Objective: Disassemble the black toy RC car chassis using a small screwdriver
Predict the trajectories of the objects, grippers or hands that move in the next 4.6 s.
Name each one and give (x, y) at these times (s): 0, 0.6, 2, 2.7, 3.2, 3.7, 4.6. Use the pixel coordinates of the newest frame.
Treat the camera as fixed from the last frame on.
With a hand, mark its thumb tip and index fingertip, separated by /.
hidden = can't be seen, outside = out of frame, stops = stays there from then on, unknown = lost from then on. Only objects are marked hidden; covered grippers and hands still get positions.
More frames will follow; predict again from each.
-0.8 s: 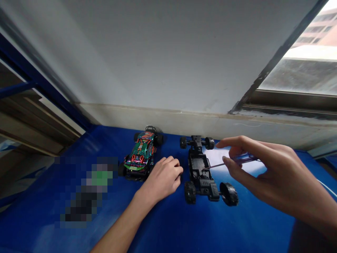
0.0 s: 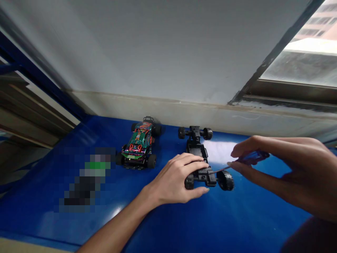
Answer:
small screwdriver with red and blue handle: (241, 162) (235, 162) hidden (219, 167) (214, 168) (215, 167) (223, 165)
black RC car with teal patterned body: (196, 151) (198, 150) (193, 144) stops
black rear axle assembly with two wheels: (209, 179) (205, 175) (197, 169) stops
left hand: (208, 194)/(210, 168) (205, 185)/(207, 165) (204, 181)/(202, 160) (205, 181)/(203, 155) (206, 181)/(203, 159) stops
right hand: (233, 165)/(234, 161) (227, 163)/(231, 169) (211, 166)/(200, 165) (211, 164)/(195, 150) (209, 160)/(196, 149) (209, 160)/(196, 149) (205, 163)/(197, 146)

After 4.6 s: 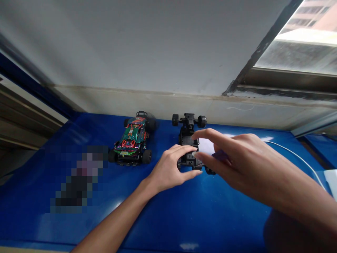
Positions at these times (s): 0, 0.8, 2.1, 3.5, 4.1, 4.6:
right hand: (199, 154)/(191, 138) (208, 156)/(197, 148) (199, 149)/(197, 147) (202, 155)/(194, 143) (199, 150)/(196, 147) (199, 153)/(191, 142)

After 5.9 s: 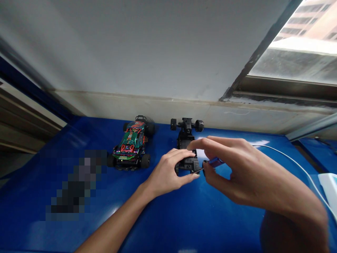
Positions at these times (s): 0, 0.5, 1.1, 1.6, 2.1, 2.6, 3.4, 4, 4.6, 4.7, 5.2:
small screwdriver with red and blue handle: (212, 162) (215, 159) hidden (212, 150) (216, 149) (215, 150) (215, 151) (242, 125) (217, 146) (216, 148) (223, 154)
black RC car with teal patterned body: (186, 141) (186, 142) (186, 142) (187, 144) (187, 144) (187, 144) (187, 144) (187, 141) (190, 145) stops
black rear axle assembly with two wheels: (191, 166) (191, 166) (192, 163) (198, 165) (198, 165) (198, 165) (198, 165) (200, 164) (196, 167) stops
left hand: (197, 175)/(198, 157) (197, 176)/(198, 155) (186, 155)/(187, 157) (182, 154)/(183, 157) (177, 161)/(177, 163) (177, 163)/(177, 157) (169, 159)/(175, 159) (197, 176)/(194, 154) (182, 171)/(192, 159) (180, 169)/(190, 160) (182, 169)/(188, 159)
right hand: (210, 167)/(188, 155) (209, 159)/(191, 148) (215, 150)/(202, 140) (205, 150)/(195, 145) (207, 152)/(197, 147) (209, 151)/(198, 146) (207, 152)/(198, 148) (225, 134)/(226, 134) (206, 142)/(208, 137) (204, 145)/(206, 140) (206, 146)/(204, 145)

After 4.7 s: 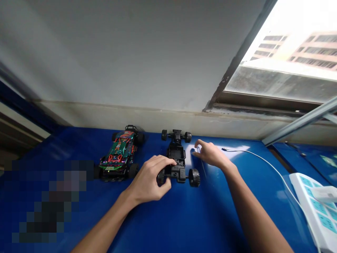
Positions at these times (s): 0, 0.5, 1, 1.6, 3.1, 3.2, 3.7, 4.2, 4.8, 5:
black RC car with teal patterned body: (176, 153) (176, 152) (175, 148) (170, 139) (153, 140) (153, 140) (158, 144) (155, 141) (151, 138) (150, 138)
black rear axle assembly with two wheels: (179, 176) (180, 173) (176, 168) (198, 152) (169, 166) (169, 166) (179, 163) (175, 162) (169, 163) (169, 162)
left hand: (167, 177)/(177, 167) (169, 176)/(175, 166) (171, 170)/(170, 157) (156, 148)/(176, 156) (157, 152)/(144, 132) (160, 154)/(145, 132) (172, 166)/(149, 134) (165, 160)/(145, 131) (155, 151)/(142, 130) (156, 152)/(140, 130)
right hand: (192, 151)/(194, 147) (189, 153)/(189, 152) (182, 177)/(169, 159) (192, 163)/(201, 140) (175, 165)/(179, 147) (175, 165)/(179, 147) (177, 161)/(181, 146) (175, 163)/(181, 145) (176, 164)/(180, 141) (175, 167)/(184, 140)

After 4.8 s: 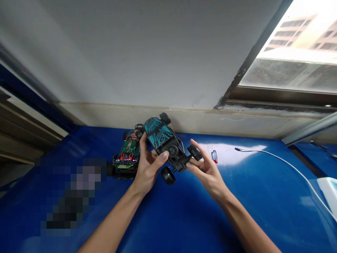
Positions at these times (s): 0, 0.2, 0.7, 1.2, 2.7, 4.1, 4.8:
black rear axle assembly with two wheels: (182, 164) (181, 163) (190, 158) (192, 158) (184, 165) (186, 163) (195, 167)
left hand: (168, 151)/(153, 129) (169, 152)/(151, 129) (179, 161)/(153, 131) (185, 167)/(158, 133) (173, 156)/(157, 130) (170, 157)/(152, 130) (178, 158)/(147, 126)
right hand: (188, 165)/(191, 140) (187, 168)/(194, 140) (185, 169)/(197, 140) (185, 168)/(195, 140) (191, 163)/(190, 142) (189, 160)/(191, 145) (192, 162)/(197, 144)

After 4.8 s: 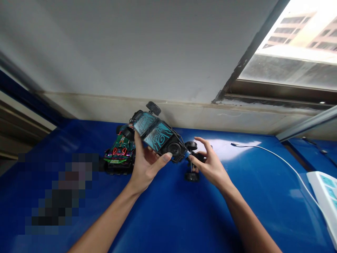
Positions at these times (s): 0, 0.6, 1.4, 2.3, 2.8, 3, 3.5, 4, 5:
black RC car with teal patterned body: (156, 135) (158, 135) (160, 136) (172, 147) (174, 147) (174, 147) (174, 147) (174, 148) (178, 150)
black rear axle assembly with two wheels: (191, 162) (207, 145) (222, 139) (218, 143) (219, 140) (219, 141) (218, 140) (212, 136) (215, 139)
left hand: (173, 152)/(141, 119) (172, 153)/(149, 122) (176, 157)/(149, 122) (180, 165)/(160, 132) (183, 168)/(162, 133) (182, 167)/(161, 132) (182, 166)/(159, 131) (184, 167)/(162, 131) (184, 165)/(166, 131)
right hand: (188, 157)/(194, 139) (207, 142)/(211, 135) (216, 143)/(216, 136) (217, 145)/(215, 137) (221, 143)/(218, 136) (219, 144)/(216, 137) (218, 142)/(215, 134) (212, 137)/(210, 131) (241, 132)/(243, 125)

